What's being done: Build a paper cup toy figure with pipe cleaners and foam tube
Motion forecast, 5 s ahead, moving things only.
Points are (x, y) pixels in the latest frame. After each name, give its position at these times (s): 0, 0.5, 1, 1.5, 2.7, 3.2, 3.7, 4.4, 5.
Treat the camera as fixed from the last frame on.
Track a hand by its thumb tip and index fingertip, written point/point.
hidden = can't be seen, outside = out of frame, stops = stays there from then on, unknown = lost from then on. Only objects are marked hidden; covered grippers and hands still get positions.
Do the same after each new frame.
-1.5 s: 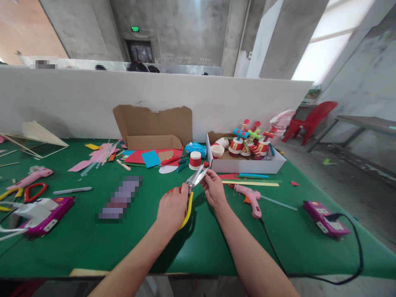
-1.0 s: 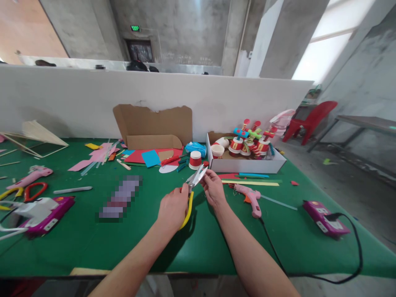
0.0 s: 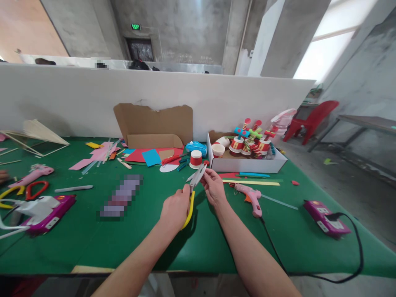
scissors with red and yellow handles: (190, 191) (182, 189) (182, 190) (185, 192) (186, 192) (184, 191) (163, 190) (156, 193) (156, 193)
thin stick with blue tip: (204, 168) (202, 167) (200, 172) (202, 172) (201, 172) (200, 172) (200, 173) (196, 176) (193, 176)
left hand: (185, 199)/(187, 193) (179, 196)/(182, 189) (177, 198)/(180, 191) (179, 197)/(182, 190) (180, 197)/(183, 190) (178, 196)/(180, 191) (163, 191)/(159, 191) (199, 176)/(195, 177) (196, 175)/(192, 180)
right hand: (202, 171)/(203, 170) (202, 170)/(203, 166) (201, 172)/(204, 171) (200, 172)/(203, 170) (199, 173)/(201, 172) (199, 172)/(202, 171) (200, 172)/(201, 170) (196, 177)/(198, 175) (192, 179)/(195, 176)

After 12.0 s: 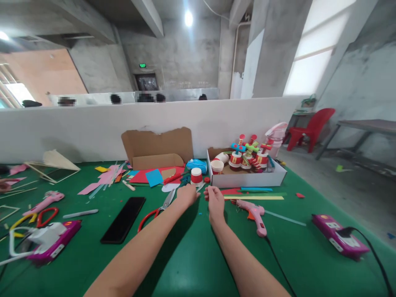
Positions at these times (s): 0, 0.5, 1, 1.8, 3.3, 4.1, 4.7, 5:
red and white paper cup: (196, 176) (196, 176) (196, 176) (196, 192) (204, 191) (204, 190) (217, 181) (220, 182)
slim gray and white pen-shaped tool: (200, 187) (196, 203) (181, 208) stops
left hand: (197, 193)/(194, 191) (192, 209)/(192, 210) (187, 181)/(187, 176) (200, 191)/(200, 173) outside (209, 204)/(203, 197) (206, 210)/(205, 201) (219, 213)/(216, 196)

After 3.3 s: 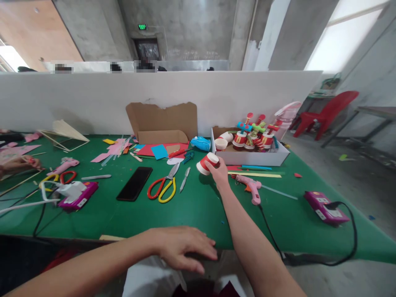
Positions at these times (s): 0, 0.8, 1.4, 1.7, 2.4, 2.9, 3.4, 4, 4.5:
red and white paper cup: (208, 163) (209, 162) (222, 155) (224, 156) (237, 154) (242, 161) (240, 166) (225, 169) (223, 176)
left hand: (207, 264)/(224, 249) (212, 176)/(206, 171) (208, 181)/(209, 174) (220, 185)/(218, 171) (220, 208)/(229, 199) (223, 225)/(232, 207) (230, 196)/(229, 188) (229, 238)/(236, 211) (203, 257)/(220, 237)
right hand: (206, 161)/(212, 157) (211, 158)/(211, 159) (227, 152)/(226, 152) (231, 153)/(229, 153) (246, 145)/(242, 147) (249, 152)/(245, 153) (247, 156)/(244, 159) (233, 157)/(231, 162) (231, 163)/(229, 166)

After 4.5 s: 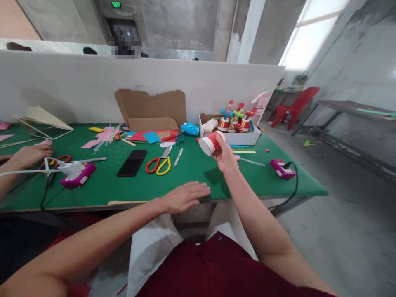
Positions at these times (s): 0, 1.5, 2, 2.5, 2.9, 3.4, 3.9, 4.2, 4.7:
red and white paper cup: (210, 144) (192, 155) (192, 155) (196, 153) (197, 154) (194, 155) stops
thin stick with blue tip: hidden hidden hidden hidden hidden hidden (208, 146) (199, 144) (193, 149)
left hand: (198, 203)/(209, 191) (182, 141)/(184, 145) (182, 146)/(186, 145) (182, 156)/(190, 144) (182, 157)/(191, 146) (181, 154)/(190, 147) (180, 150)/(187, 147) (180, 150)/(187, 148) (172, 131)/(173, 135)
right hand: (216, 135)/(215, 138) (190, 157)/(192, 144) (190, 151)/(195, 141) (190, 150)/(195, 139) (194, 150)/(196, 140) (190, 153)/(194, 145) (203, 141)/(200, 144) (195, 140)/(190, 142) (192, 146)/(187, 144)

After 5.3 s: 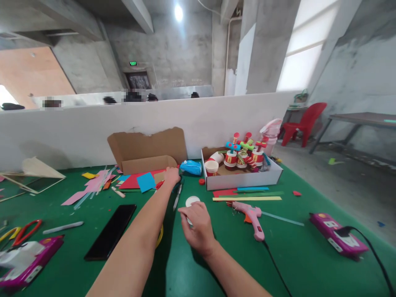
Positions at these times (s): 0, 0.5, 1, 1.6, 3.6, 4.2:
pink hot glue gun: (252, 215) (252, 215) (252, 215) (252, 215) (250, 209) (215, 206)
thin stick with blue tip: (187, 219) (200, 197) (183, 205) (180, 207) (174, 202) (175, 203)
left hand: (178, 177)/(178, 174) (175, 192)/(174, 189) (176, 208)/(179, 203) (179, 208)/(180, 205) (178, 204)/(178, 199) (179, 208)/(180, 201)
right hand: (183, 213)/(175, 212) (199, 198)/(194, 195) (181, 207)/(180, 202) (180, 209)/(181, 202) (248, 216)/(252, 217) (206, 212)/(208, 213)

